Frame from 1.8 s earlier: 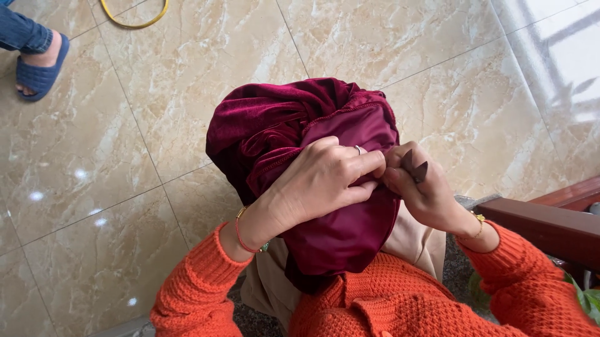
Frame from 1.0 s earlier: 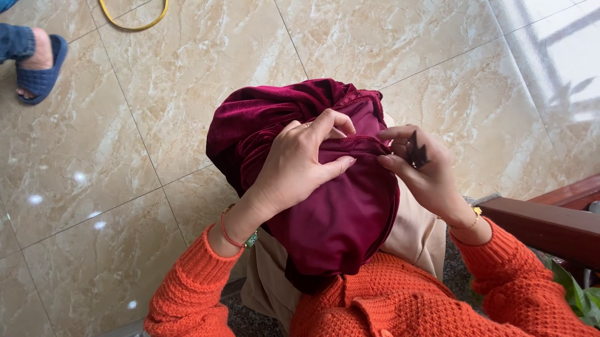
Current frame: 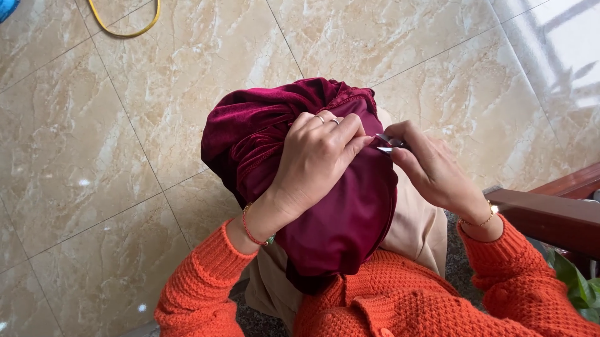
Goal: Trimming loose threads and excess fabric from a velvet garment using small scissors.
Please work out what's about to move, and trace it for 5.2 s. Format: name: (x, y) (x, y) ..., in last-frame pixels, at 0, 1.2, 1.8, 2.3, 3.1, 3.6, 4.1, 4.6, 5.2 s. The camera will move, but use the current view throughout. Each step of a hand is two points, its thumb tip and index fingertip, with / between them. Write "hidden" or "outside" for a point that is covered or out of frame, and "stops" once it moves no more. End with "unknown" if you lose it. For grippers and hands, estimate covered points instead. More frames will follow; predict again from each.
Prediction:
burgundy velvet garment: (333, 195) (329, 192) (317, 188) (336, 186) stops
small thread scissors: (394, 144) (397, 144) (426, 122) (416, 124) (387, 120) (392, 157) (383, 146) stops
left hand: (372, 133)/(352, 139) (360, 131)/(357, 124) (344, 152)/(340, 138) (387, 138)/(372, 133) (377, 145)/(372, 138) (362, 132)/(364, 124) (360, 134)/(363, 125) stops
right hand: (392, 150)/(385, 142) (359, 159)/(357, 149) (400, 121)/(402, 122) (381, 122)/(379, 121) (361, 122)/(364, 128) (391, 146)/(383, 117) (377, 150)/(370, 126) stops

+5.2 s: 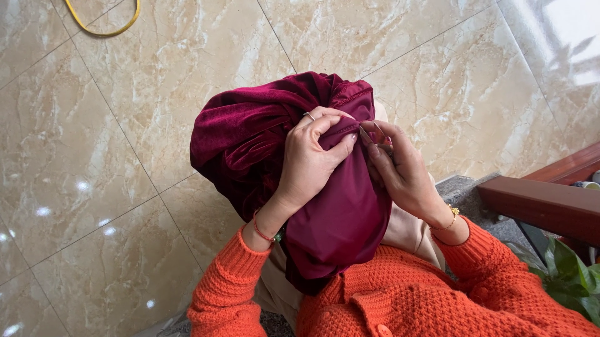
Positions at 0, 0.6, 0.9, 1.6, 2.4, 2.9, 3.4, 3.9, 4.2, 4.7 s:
burgundy velvet garment: (330, 187) (330, 188) (331, 189) (329, 191) (315, 200) (316, 200) (317, 205) (319, 203) (315, 205) (313, 212)
small thread scissors: (379, 142) (391, 135) (396, 130) (395, 126) (398, 126) (399, 132) (426, 146) (437, 123) (410, 151) (420, 137)
left hand: (355, 136)/(352, 128) (356, 137)/(352, 130) (358, 138)/(355, 132) (364, 147)/(359, 135) (369, 162)/(366, 133) (363, 169)/(368, 142) (363, 174)/(367, 147) (361, 169)/(364, 141) (374, 181)/(371, 148) (377, 199)/(381, 179)
right hand: (372, 149)/(365, 125) (379, 142)/(369, 122) (359, 139)/(366, 121) (375, 112)/(385, 113) (377, 130)/(379, 135) (376, 141)/(382, 141) (411, 172)/(413, 171) (426, 121)/(423, 125) (370, 164)/(386, 173) (377, 160)/(408, 158)

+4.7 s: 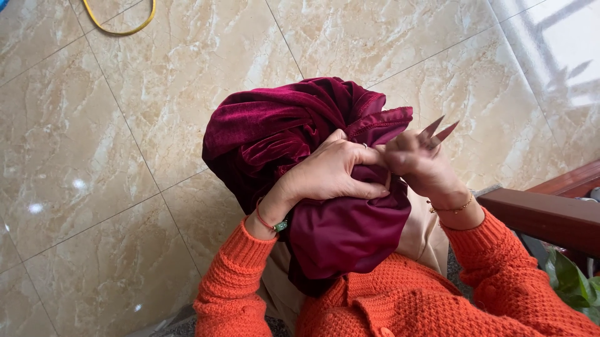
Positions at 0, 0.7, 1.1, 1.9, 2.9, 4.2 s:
burgundy velvet garment: (323, 208) (324, 195) (321, 190) (310, 179) (350, 177) (343, 178)
small thread scissors: (431, 139) (424, 151) (441, 158) (426, 185) (418, 170) (429, 123)
left hand: (389, 196)/(393, 177) (359, 173)/(367, 137) (291, 170)/(305, 163) (380, 251)/(376, 225) (369, 135)/(366, 134) (357, 130)/(356, 106)
right hand: (388, 159)/(418, 159) (392, 173)/(396, 167) (407, 168)/(419, 168) (391, 163)/(383, 163) (394, 143)/(388, 146) (406, 119)/(399, 123)

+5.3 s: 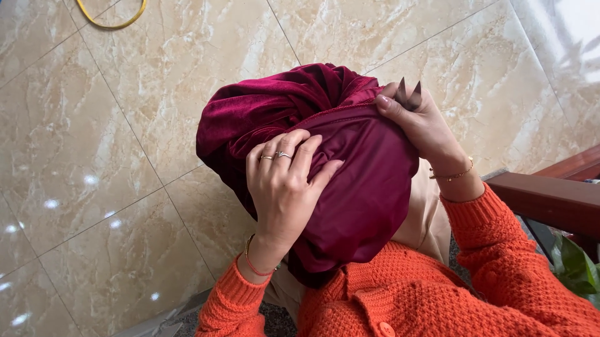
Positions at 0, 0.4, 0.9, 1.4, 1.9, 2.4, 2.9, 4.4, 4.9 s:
burgundy velvet garment: (333, 154) (336, 170) (325, 171) (324, 170) (320, 171) (329, 181) (328, 184) (308, 186) (299, 178)
small thread scissors: (408, 97) (407, 96) (402, 95) (417, 119) (411, 162) (405, 174) (406, 150) (463, 336) (418, 233)
left hand: (341, 160)/(319, 137) (332, 153)/(330, 154) (311, 138)/(303, 114) (312, 144)/(314, 148) (307, 161)/(307, 167) (319, 163)/(331, 160) (318, 172)/(323, 173) (390, 203)/(385, 211) (254, 153)/(289, 148)
right hand: (378, 100)/(376, 110) (376, 97)/(377, 109) (370, 98)/(372, 109) (371, 137)/(373, 121) (367, 160)/(366, 145) (367, 163)/(367, 161) (366, 151)/(365, 147) outside/(432, 291) (379, 247)/(377, 230)

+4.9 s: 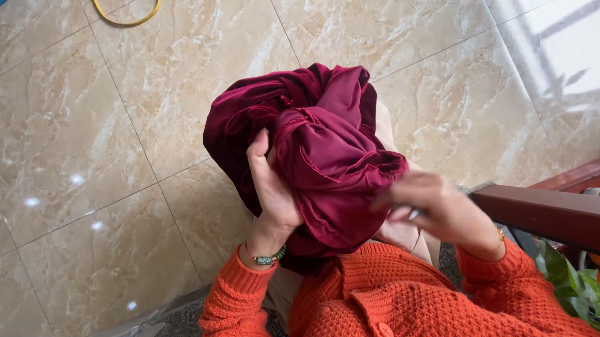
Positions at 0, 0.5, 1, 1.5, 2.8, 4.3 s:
burgundy velvet garment: (305, 154) (307, 133) (317, 137) (319, 142) (325, 147) (305, 144)
small thread scissors: (413, 213) (422, 129) (407, 182) (395, 183) (447, 137) (491, 45)
left hand: (265, 127)/(298, 125) (339, 148)/(336, 143) (346, 140)/(337, 119) (349, 138)/(325, 113) (363, 145)/(331, 121) (258, 93)/(272, 83)
right hand: (376, 226)/(374, 212) (386, 128)/(388, 130) (366, 165)/(369, 156) (366, 160)/(368, 156) (439, 118)/(428, 122) outside

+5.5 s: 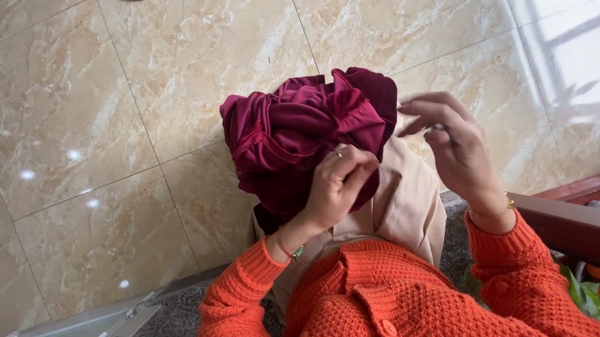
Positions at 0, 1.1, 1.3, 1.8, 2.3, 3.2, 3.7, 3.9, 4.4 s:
burgundy velvet garment: (305, 140) (292, 144) (287, 145) (351, 132) (323, 153) (349, 180) (350, 180) stops
small thread scissors: (442, 133) (351, 125) (353, 120) hidden hidden (408, 137) (401, 144) (409, 142) (426, 142)
left hand: (374, 166)/(374, 166) (392, 189)/(398, 184) (349, 180)/(357, 179) (333, 241)/(344, 245) (488, 127)/(492, 107) (379, 119)/(339, 134) (390, 91)/(363, 117) (407, 88)/(397, 99) (417, 85)/(391, 112)
right hand: (437, 138)/(403, 110) (329, 148)/(316, 83) (353, 125)/(340, 115) (494, 144)/(484, 139) outside/(587, 190) (411, 149)/(391, 130) (407, 153)/(388, 142) (412, 154)/(389, 140) (432, 154)/(399, 143)

